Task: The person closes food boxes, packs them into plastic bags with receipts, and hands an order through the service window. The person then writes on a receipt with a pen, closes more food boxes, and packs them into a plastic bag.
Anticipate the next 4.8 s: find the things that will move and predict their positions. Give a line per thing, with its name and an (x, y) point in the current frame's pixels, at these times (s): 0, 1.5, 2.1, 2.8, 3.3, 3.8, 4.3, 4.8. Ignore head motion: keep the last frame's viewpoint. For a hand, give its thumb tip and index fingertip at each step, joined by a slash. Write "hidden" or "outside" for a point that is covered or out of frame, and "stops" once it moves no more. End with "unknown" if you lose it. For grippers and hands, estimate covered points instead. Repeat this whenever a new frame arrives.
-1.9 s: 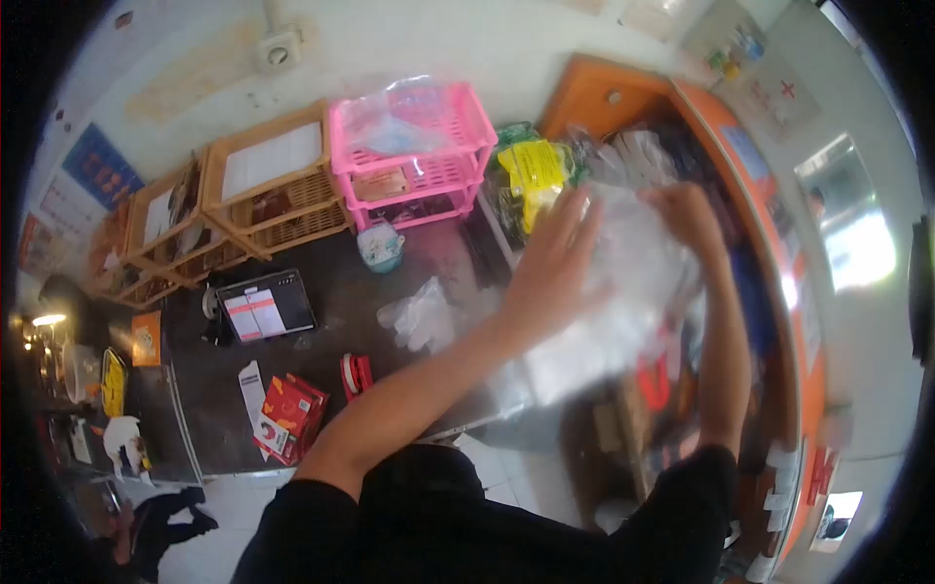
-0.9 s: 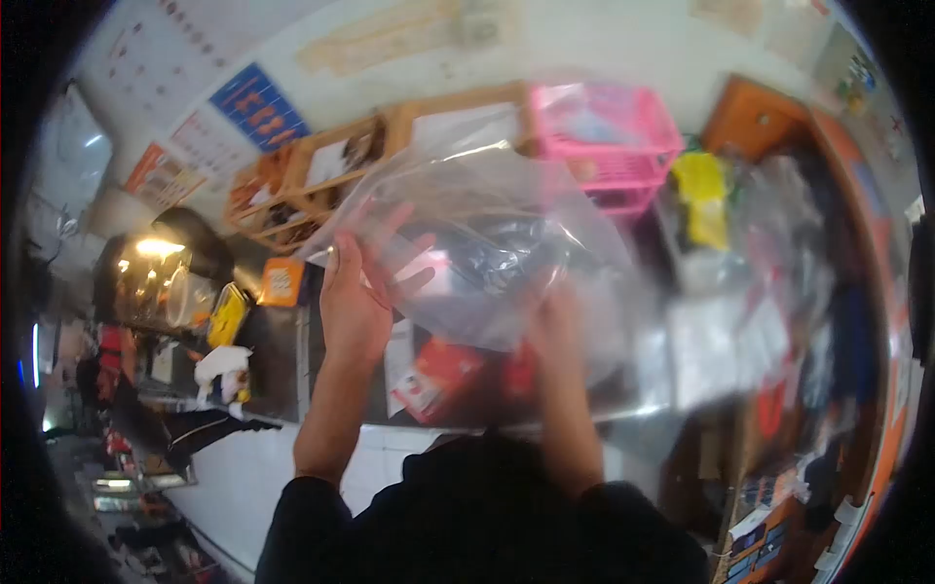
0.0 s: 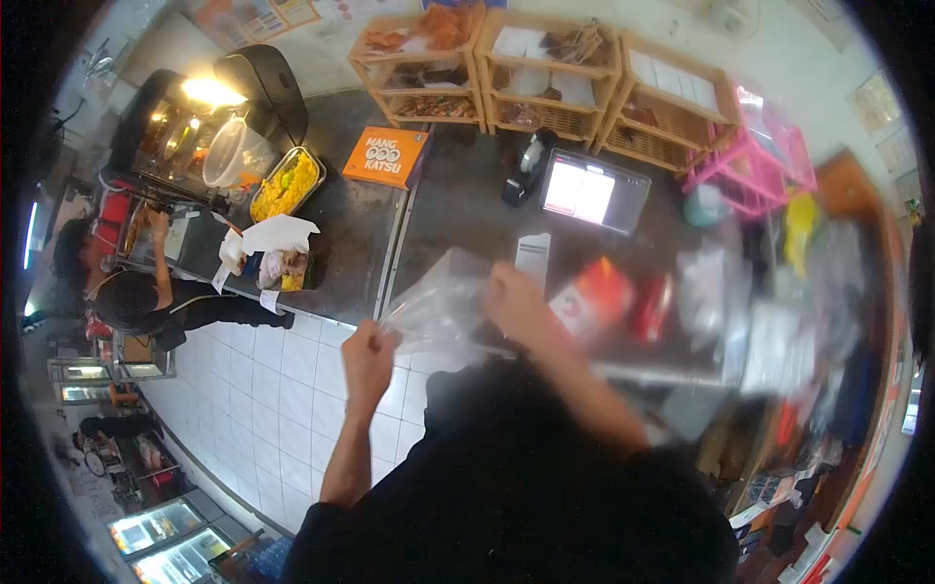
clear plastic carrier bag: (438, 310) (418, 265) (440, 296) (442, 308) (427, 302) (427, 307) (495, 316) (597, 326)
red food box: (589, 301) (487, 241) (435, 289) (441, 289) (441, 289) hidden hidden hidden
red food box: hidden (576, 299) (576, 299) (576, 299) (548, 289) (440, 306) (586, 333) (586, 333)
left hand: (394, 329)/(380, 342) (429, 276)/(425, 271) (346, 288)/(354, 275) (376, 302)/(378, 284) (345, 270)/(363, 265) (337, 285)/(358, 274) (419, 286)/(421, 284) (595, 317)/(590, 314)
right hand: (481, 302)/(490, 289) (520, 291)/(485, 212) (443, 316)/(423, 280) (514, 334)/(503, 307) (550, 320)/(539, 258) (424, 331)/(404, 287) (616, 356)/(608, 349) (795, 278)/(803, 275)

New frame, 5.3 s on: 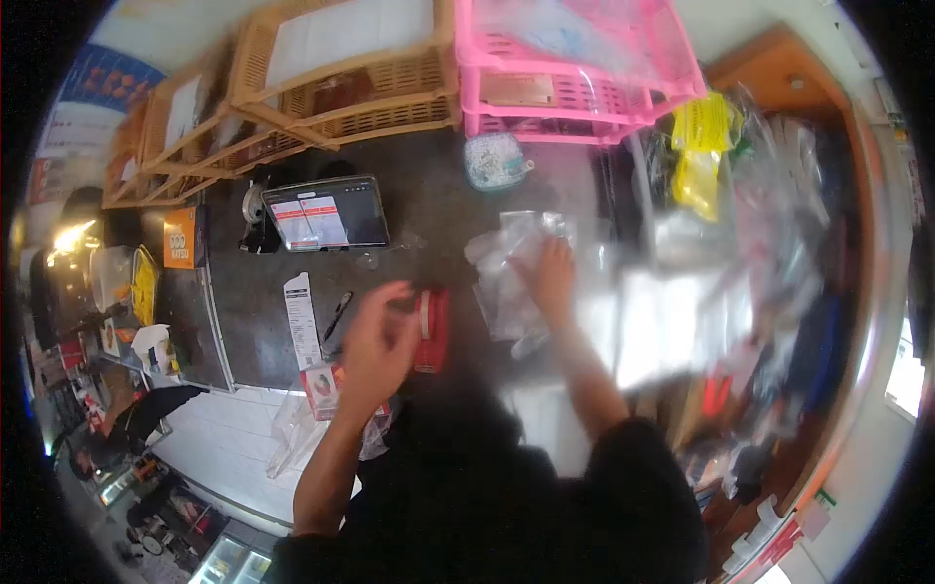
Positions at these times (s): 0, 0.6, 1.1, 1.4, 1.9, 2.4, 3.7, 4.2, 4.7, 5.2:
red food box: (329, 388) (329, 388) (329, 388) (329, 388) (329, 388) (329, 388) (376, 351) (388, 369) (371, 361) (348, 350)
small clear plastic packet: (532, 248) (596, 267) (552, 304) (508, 304) (379, 380) (294, 433) (315, 396) hidden hidden hidden
left hand: (409, 321)/(398, 291) (579, 262)/(572, 247) (556, 285)/(547, 277) (467, 298)/(464, 291) (344, 394)/(350, 383) (287, 461)/(284, 438) (310, 413)/(311, 390) (319, 447)/(302, 403) (327, 436)/(305, 404) (294, 393)/(294, 388)
right hand: (534, 254)/(544, 246) (628, 273)/(622, 271) (571, 294)/(571, 290) (565, 309)/(560, 308) (399, 396)/(398, 375) (318, 462)/(313, 452) (320, 423)/(318, 393) (349, 426)/(366, 397) (317, 425)/(320, 416) (366, 470)/(339, 436)

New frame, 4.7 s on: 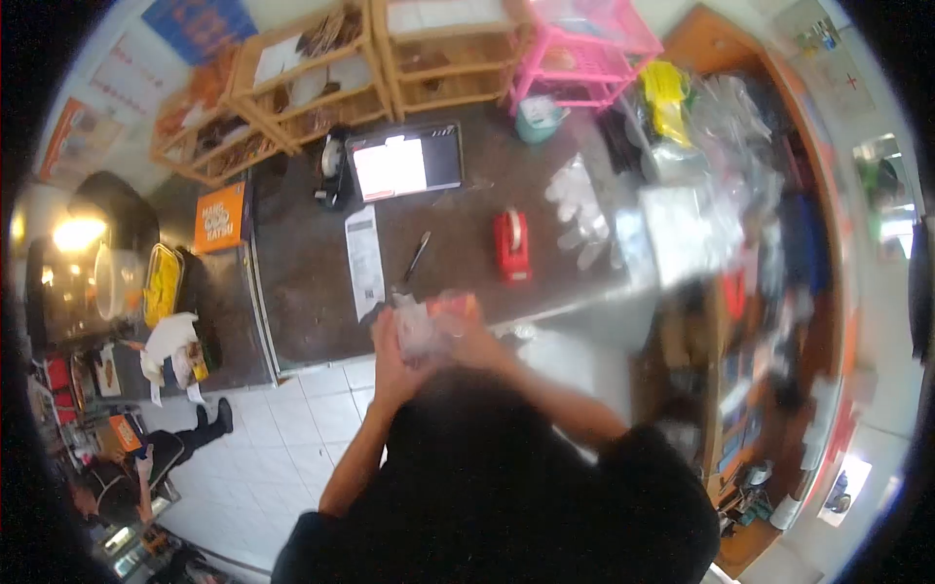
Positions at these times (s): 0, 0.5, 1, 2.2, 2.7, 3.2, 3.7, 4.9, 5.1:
clear plastic carrier bag: (431, 327) (424, 304) (420, 268) (443, 290) (433, 291) (434, 291) (435, 293) (386, 317) (386, 317)
red food box: (435, 324) (428, 307) (428, 268) (446, 290) (442, 286) (439, 284) (439, 289) (383, 329) (383, 329)
white paper receipt: (364, 260) (364, 260) (364, 260) (364, 260) (364, 260) (364, 260) (364, 260) (332, 240) (409, 267)
left hand: (435, 356)/(411, 318) (409, 292)/(399, 298) (400, 260)/(386, 256) (445, 320)/(425, 301) (411, 301)/(408, 292) (412, 305)/(411, 295) (412, 304)/(411, 295) (339, 250)/(321, 242) (399, 284)/(373, 251)
right hand: (432, 330)/(435, 321) (515, 334)/(490, 290) (478, 221)/(450, 233) (421, 281)/(419, 278) (427, 309)/(417, 293) (424, 297)/(425, 297) (425, 304)/(427, 305) (475, 295)/(491, 277) (531, 257)/(540, 255)

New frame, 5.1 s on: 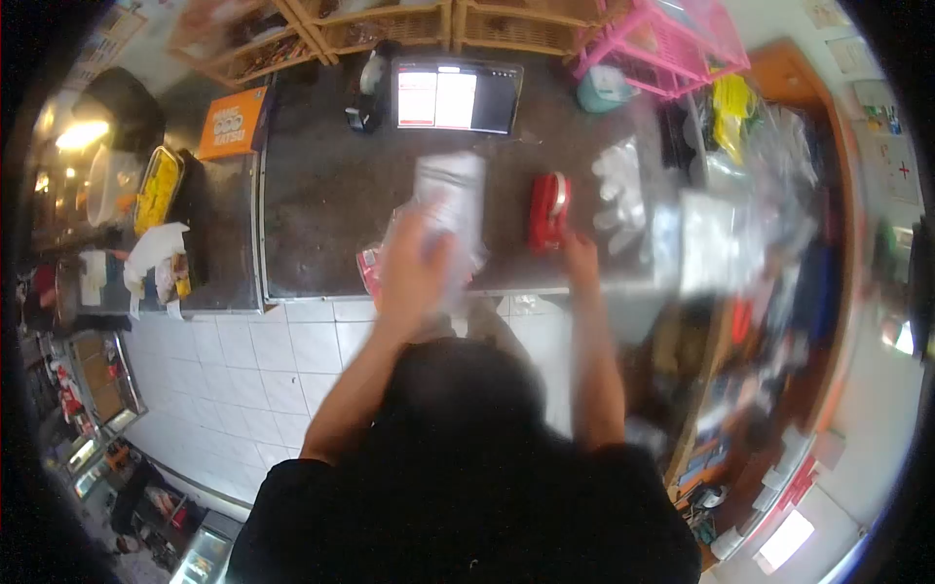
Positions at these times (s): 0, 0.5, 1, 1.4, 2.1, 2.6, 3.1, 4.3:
clear plastic carrier bag: (383, 263) (383, 263) (383, 263) (383, 263) (383, 263) (426, 269) (468, 302) (889, 360)
red food box: (377, 272) (377, 272) (377, 272) (377, 272) (377, 272) (431, 271) (461, 296) (886, 367)
white paper receipt: (450, 212) (447, 258) (439, 261) (444, 266) (436, 290) (433, 292) (442, 302) (879, 344)
left hand: (434, 229)/(412, 186) (445, 287)/(439, 252) (463, 299)/(460, 259) (458, 309)/(460, 269) (552, 259)/(548, 261) (412, 240)/(407, 236) (481, 294)/(482, 272) (889, 348)/(891, 338)
right hand: (569, 228)/(577, 228) (553, 226)/(549, 228) (497, 248)/(496, 243) (443, 217)/(442, 213) (554, 338)/(557, 330) (493, 260)/(492, 265) (534, 357)/(534, 350) (865, 348)/(876, 360)

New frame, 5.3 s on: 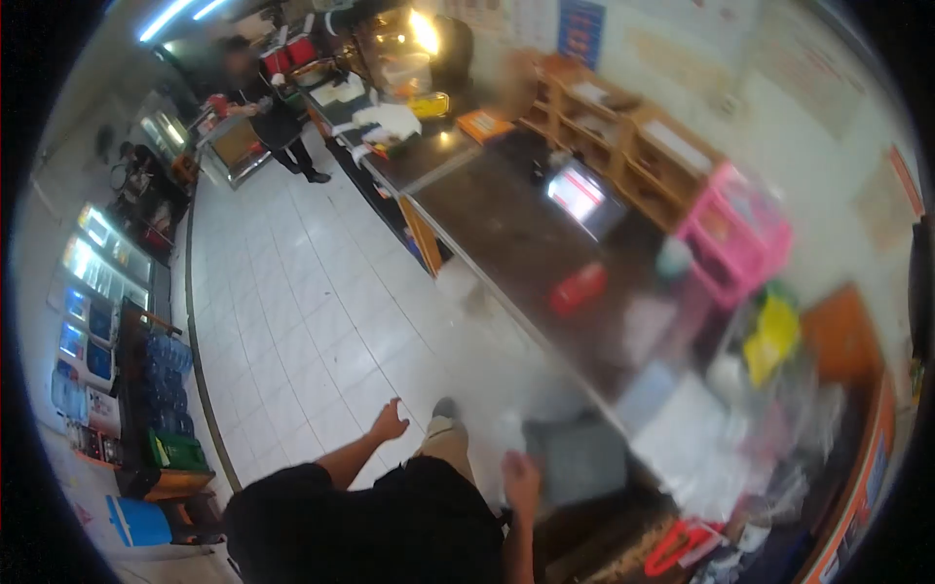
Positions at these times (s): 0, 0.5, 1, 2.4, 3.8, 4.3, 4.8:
white paper receipt: hidden (354, 131) (358, 125) (485, 176) (483, 198) stops
red food box with white inside: (389, 128) (389, 128) (385, 119) (445, 146) (445, 146) (448, 156) (445, 143)
black pen: hidden hidden hidden (525, 238) (495, 234) hidden hidden
left hand: (407, 421)/(397, 397) (395, 215)/(396, 210) (355, 149)/(352, 143) (485, 190)/(486, 176) (463, 201)/(485, 182) (441, 114)/(446, 112) (432, 114)/(438, 114)
right hand: (515, 460)/(519, 456) (532, 235)/(535, 223) (404, 131)/(410, 138) (508, 218)/(516, 219) (489, 209)/(492, 208) (453, 147)/(458, 150) (425, 137)/(429, 138)

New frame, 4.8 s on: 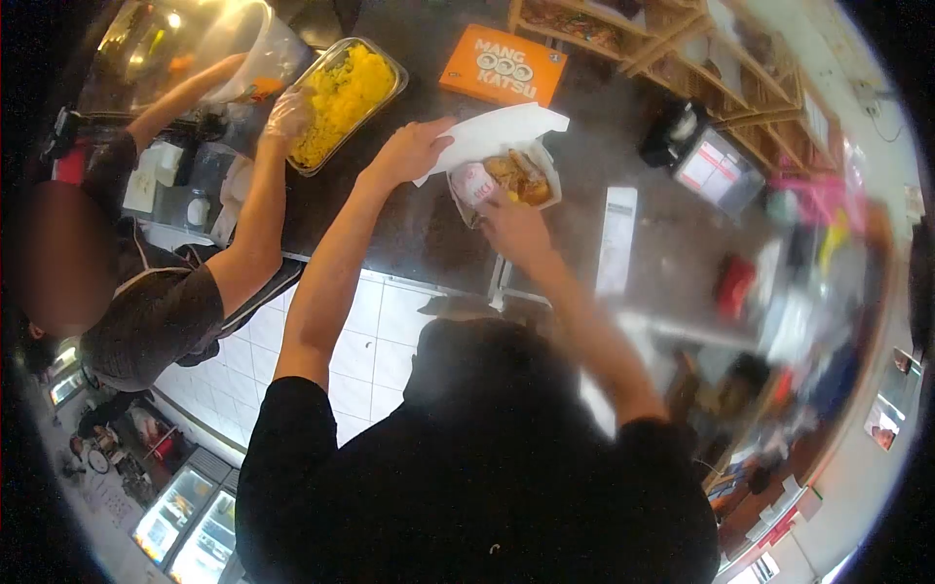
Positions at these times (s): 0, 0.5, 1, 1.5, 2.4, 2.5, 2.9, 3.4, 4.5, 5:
red food box with white inside: (500, 172) (496, 222) (516, 215) (522, 239) (524, 236) (523, 238) (538, 243) (673, 271) (686, 282) (698, 301)
left hand: (448, 141)/(451, 126) (477, 291)/(463, 250) (508, 204)/(496, 168) (507, 240)/(495, 212) (525, 262)/(537, 204) (526, 266)/(542, 204) (537, 267)/(531, 210) (679, 299)/(676, 254) (696, 316)/(713, 276) (725, 326)/(739, 278)
right hand: (490, 209)/(495, 203) (549, 298)/(551, 295) (538, 258)/(551, 259) (571, 258)/(587, 239) (547, 268)/(570, 226) (543, 262)/(569, 228) (572, 249)/(582, 234) (688, 300)/(689, 291) (718, 317)/(714, 316) (733, 320)/(727, 315)

